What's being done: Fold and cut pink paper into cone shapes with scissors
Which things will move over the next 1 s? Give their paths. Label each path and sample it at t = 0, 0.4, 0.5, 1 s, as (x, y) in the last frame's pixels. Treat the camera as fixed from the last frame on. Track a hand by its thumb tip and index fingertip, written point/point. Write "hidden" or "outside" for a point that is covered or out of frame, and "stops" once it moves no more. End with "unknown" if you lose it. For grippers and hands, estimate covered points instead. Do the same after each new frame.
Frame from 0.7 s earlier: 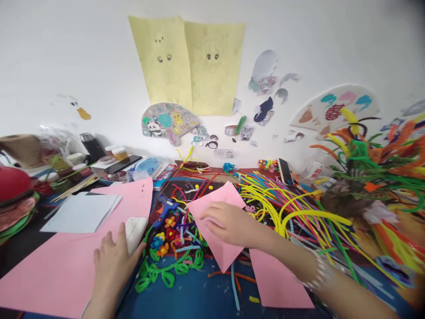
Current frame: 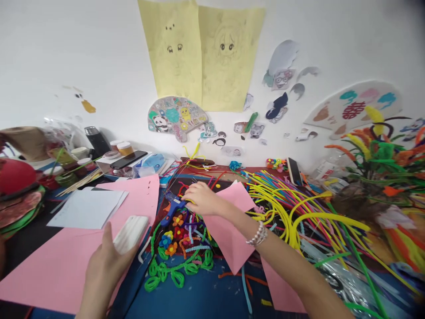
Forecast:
L-shaped pink paper scrap: (229, 226) (226, 223) (226, 223) (253, 246)
white power bank: (128, 239) (114, 238) (109, 250) (109, 250)
left hand: (136, 237)/(107, 224) (134, 234)/(111, 223) (159, 234)/(143, 217) (218, 234)/(217, 233)
right hand: (188, 204)/(183, 202) (227, 194)/(224, 187) (229, 192)/(226, 189) (278, 209)/(262, 201)

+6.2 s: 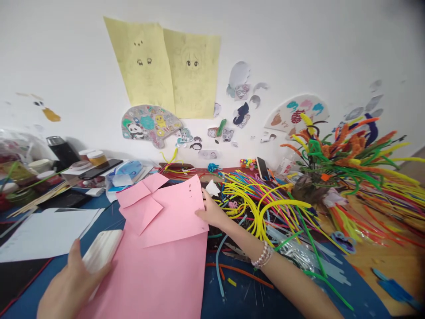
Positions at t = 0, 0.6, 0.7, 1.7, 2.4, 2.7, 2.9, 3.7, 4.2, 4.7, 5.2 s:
L-shaped pink paper scrap: (138, 191) (131, 181) (119, 176) (123, 180) stops
white power bank: (98, 257) (79, 265) (79, 265) hidden hidden hidden hidden hidden hidden hidden hidden
pink sheet with dark spots: (176, 213) (151, 185) (139, 189) (92, 303) stops
plain pink paper sheet: (159, 279) (159, 279) (159, 279) (157, 264) (162, 270) (146, 264) (137, 260) (110, 249) stops
plain pink paper sheet: hidden hidden hidden hidden (208, 297) (206, 269) (216, 261) (242, 267) (248, 286) (219, 261) (213, 253)
left hand: (110, 251)/(75, 241) (158, 297)/(164, 258) (164, 318)/(185, 280) (174, 299)/(174, 313) (198, 267)/(183, 284) unknown
right hand: (196, 212)/(198, 186) (178, 176)/(178, 159) (163, 190)/(162, 170) (218, 307)/(203, 276) (225, 274)/(229, 246) (253, 267)/(251, 249) (273, 269)/(267, 256) (324, 317)/(315, 285) outside (260, 290)/(257, 294) (265, 267)/(258, 256)

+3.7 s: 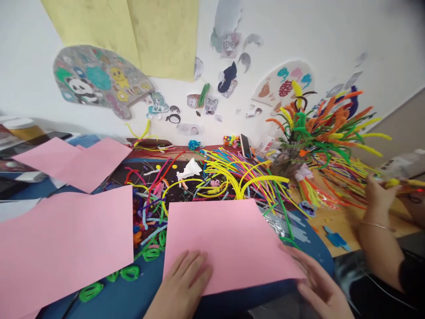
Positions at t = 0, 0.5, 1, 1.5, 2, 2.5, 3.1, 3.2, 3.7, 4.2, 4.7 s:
plain pink paper sheet: (222, 244) (228, 263) (199, 242) (193, 234) (195, 230) (192, 228) (192, 228) (192, 227) (194, 226) (197, 226) (196, 232)
left hand: (194, 281)/(213, 270) (163, 262)/(189, 249) (194, 275)/(194, 247) (224, 268)/(234, 253) (226, 263)/(229, 244) (229, 264)/(230, 243) (231, 266)/(231, 242) (231, 266)/(232, 241) (225, 266)/(231, 242) (205, 274)/(214, 241) (166, 284)/(175, 251)
right hand: (293, 277)/(288, 251) (286, 309)/(275, 303) (240, 263)/(236, 266) (244, 241)/(238, 231) (265, 271)/(259, 259) (267, 273)/(258, 261) (266, 273)/(258, 262) (265, 273)/(258, 261) (235, 280)/(227, 265) (248, 274)/(237, 265) (268, 289)/(260, 277)

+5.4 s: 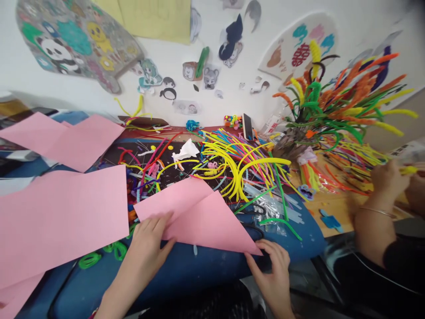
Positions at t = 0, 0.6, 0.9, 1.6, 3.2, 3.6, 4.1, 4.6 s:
plain pink paper sheet: (194, 215) (244, 284) (210, 236) (189, 263) (195, 282) (192, 264) (195, 249) (196, 241)
left hand: (174, 232)/(172, 216) (148, 227)/(163, 230) (184, 199)/(179, 193) (167, 219)/(190, 221) unknown
right hand: (249, 253)/(255, 246) (294, 265)/(289, 255) (281, 222)/(269, 213) (244, 226)/(228, 222) (222, 256)/(213, 243) (222, 238)/(215, 237) (223, 224)/(217, 211) (219, 236)/(211, 216)

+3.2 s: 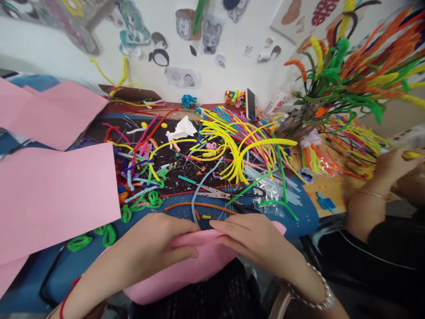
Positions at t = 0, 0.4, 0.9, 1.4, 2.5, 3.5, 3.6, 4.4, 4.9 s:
plain pink paper sheet: (193, 266) (189, 246) (192, 232) (193, 224) (194, 227) (195, 215) (203, 210) (213, 195) (209, 191)
right hand: (221, 239)/(212, 226) (220, 220)/(213, 219) (221, 207)/(215, 193) (217, 218)/(209, 199) (248, 242)/(237, 206) (250, 208)/(254, 221) (257, 208)/(259, 220) (240, 247)/(238, 220) (221, 236)/(209, 218)

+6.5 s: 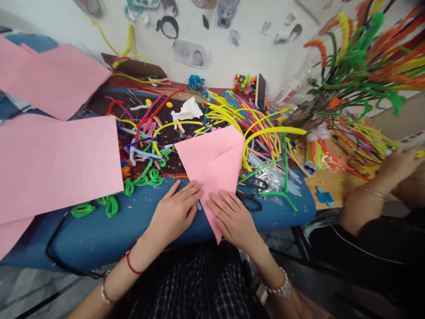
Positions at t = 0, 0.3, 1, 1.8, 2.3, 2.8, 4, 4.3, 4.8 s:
plain pink paper sheet: (212, 170) (214, 170) (216, 177) (220, 180) (221, 177) (222, 176) (220, 173) stops
left hand: (195, 201)/(205, 192) (194, 202)/(205, 192) (212, 241)/(224, 234) (215, 238)/(225, 232) (199, 176)/(198, 166) (212, 172)/(207, 176) (210, 169)/(199, 168) stops
right hand: (216, 219)/(206, 203) (222, 240)/(213, 229) (230, 242)/(223, 241) (226, 254)/(224, 259) (228, 253)/(223, 254) (224, 249)/(218, 248) (221, 247)/(216, 236) (219, 224)/(211, 214) (217, 226)/(210, 216)

